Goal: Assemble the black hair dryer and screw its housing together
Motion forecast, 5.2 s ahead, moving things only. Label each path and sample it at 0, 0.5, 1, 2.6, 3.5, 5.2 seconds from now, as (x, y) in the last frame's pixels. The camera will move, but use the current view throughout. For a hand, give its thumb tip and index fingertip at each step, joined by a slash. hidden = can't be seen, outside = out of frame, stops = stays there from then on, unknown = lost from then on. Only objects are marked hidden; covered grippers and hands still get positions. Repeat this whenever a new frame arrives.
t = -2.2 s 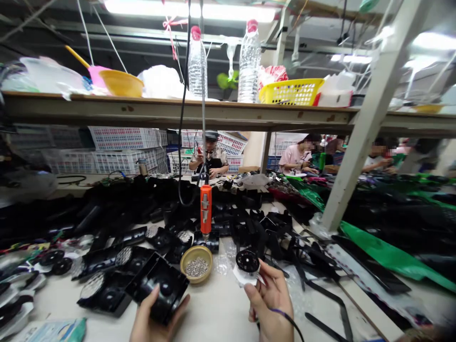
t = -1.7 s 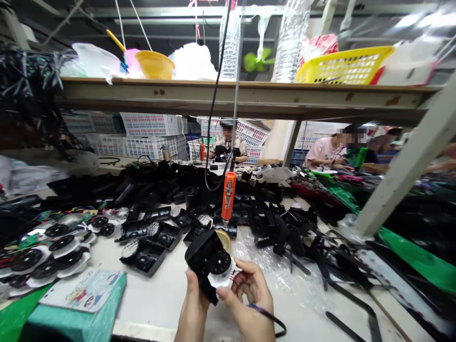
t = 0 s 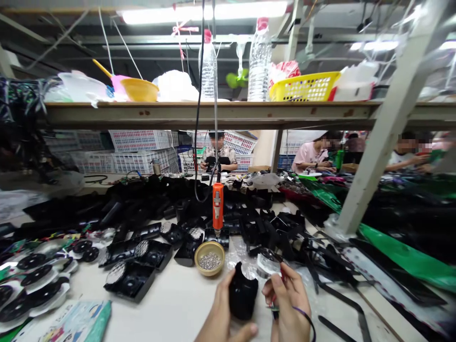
black plastic housing half-shell: (243, 293) (245, 304) stops
fan motor assembly with circuit board and cord: (269, 263) (274, 265) (251, 264) (320, 279) (221, 285) hidden
black housing half with round grille: (130, 280) (130, 280) (132, 291) (273, 300) (214, 278) hidden
left hand: (252, 330)/(234, 276) (127, 264)/(96, 273) (116, 278)/(115, 273) (260, 280)/(261, 267) (197, 279)/(197, 258) unknown
right hand: (274, 271)/(279, 265) (277, 268)/(282, 264) (254, 275)/(262, 263) (312, 288)/(324, 283) (221, 301)/(236, 283) unknown

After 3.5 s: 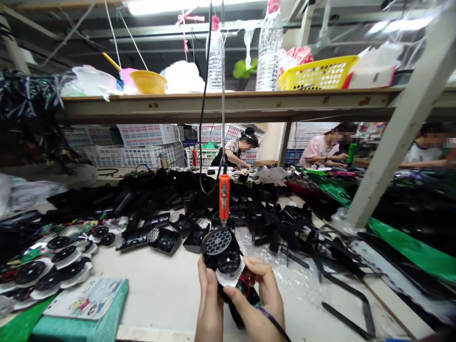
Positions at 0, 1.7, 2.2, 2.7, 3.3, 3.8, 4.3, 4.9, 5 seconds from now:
fan motor assembly with circuit board and cord: (229, 267) hidden hidden (201, 255) (221, 280) (224, 280) (227, 281) (224, 277) (223, 277)
black housing half with round grille: (222, 261) hidden hidden (202, 255) (221, 271) stops

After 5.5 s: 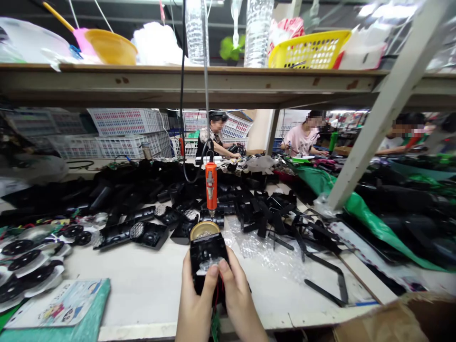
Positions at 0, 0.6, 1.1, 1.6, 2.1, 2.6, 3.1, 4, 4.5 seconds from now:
fan motor assembly with circuit board and cord: (212, 264) (155, 252) (141, 261) (157, 267) (165, 269) (175, 263) (181, 264) (176, 259) (191, 260)
black housing half with round grille: (209, 263) (150, 253) (133, 265) (157, 264) (163, 265) (170, 261) (171, 262) (171, 257) (185, 261)
left hand: (211, 256)/(201, 245) (164, 245)/(131, 253) (155, 253)/(126, 257) (159, 257)/(151, 245) (172, 276)/(155, 250) (184, 265)/(150, 246) (191, 263)/(141, 254) (186, 260)/(154, 247) (198, 264)/(157, 250)
right hand: (222, 257)/(219, 241) (175, 305)/(187, 275) (165, 304)/(168, 287) (195, 275)/(175, 272) (187, 285)/(184, 279) (204, 265)/(193, 252) (199, 259)/(193, 257) (202, 269)/(191, 268) (205, 280)/(198, 274)

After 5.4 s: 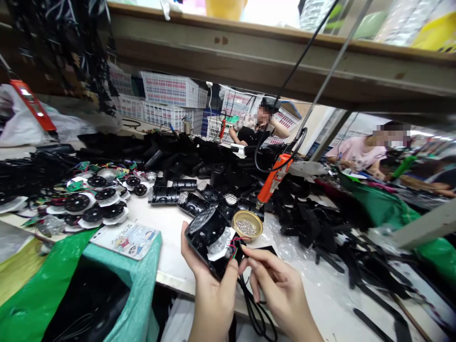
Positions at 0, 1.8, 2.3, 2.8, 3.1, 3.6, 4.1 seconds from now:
fan motor assembly with circuit board and cord: (220, 244) (225, 242) (229, 242) (221, 241) (220, 241) (229, 238) hidden
black housing half with round grille: (214, 242) (225, 238) (229, 239) (221, 240) (220, 241) (226, 237) (208, 233)
black rounded housing cover: hidden hidden hidden (280, 257) (281, 264) (286, 241) (225, 237)
left hand: (228, 251)/(187, 227) (233, 248)/(216, 223) (236, 250)/(214, 221) (222, 234)/(208, 221) (220, 234)/(206, 221) (211, 229)/(203, 217) (200, 237)/(190, 221)

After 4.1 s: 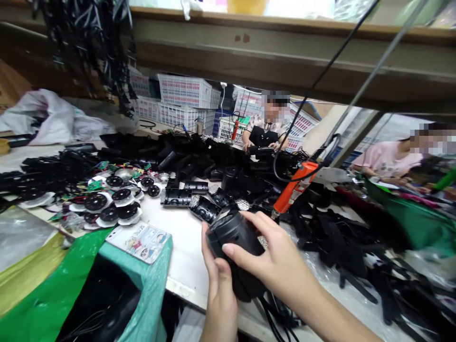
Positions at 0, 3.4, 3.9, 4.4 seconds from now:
black housing half with round grille: (221, 245) hidden (241, 274) (256, 291)
black rounded housing cover: (240, 253) hidden (240, 269) (256, 287)
right hand: (228, 241)/(235, 217) (251, 229)/(248, 230) (246, 231)/(247, 231) (269, 247)/(261, 253)

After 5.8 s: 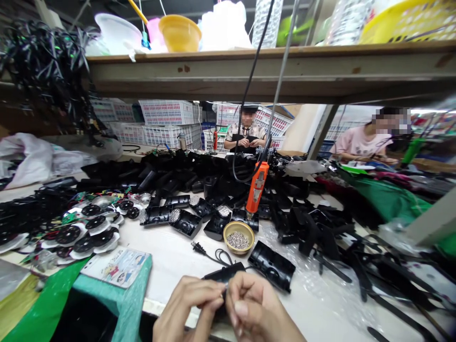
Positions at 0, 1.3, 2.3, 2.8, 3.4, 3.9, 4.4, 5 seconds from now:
black housing half with round grille: (222, 285) (227, 297) (224, 294) (224, 292) (224, 292) (223, 295) (220, 295) (222, 283)
black rounded housing cover: (222, 280) (227, 292) (224, 289) (224, 287) (224, 287) (223, 291) (220, 291) (222, 278)
left hand: (217, 297)/(222, 301) (211, 278)/(214, 277) (217, 242)/(223, 240) (243, 241)/(236, 241) (237, 233)/(235, 236) (237, 260)/(237, 263) (226, 270)/(229, 270) (223, 253)/(222, 254)
right hand: (236, 307)/(235, 305) (240, 275)/(232, 266) (237, 272)/(231, 261) (239, 271)/(232, 258) (240, 271)/(232, 259) (240, 271)/(244, 248) (235, 270)/(225, 266) (245, 266)/(240, 267)

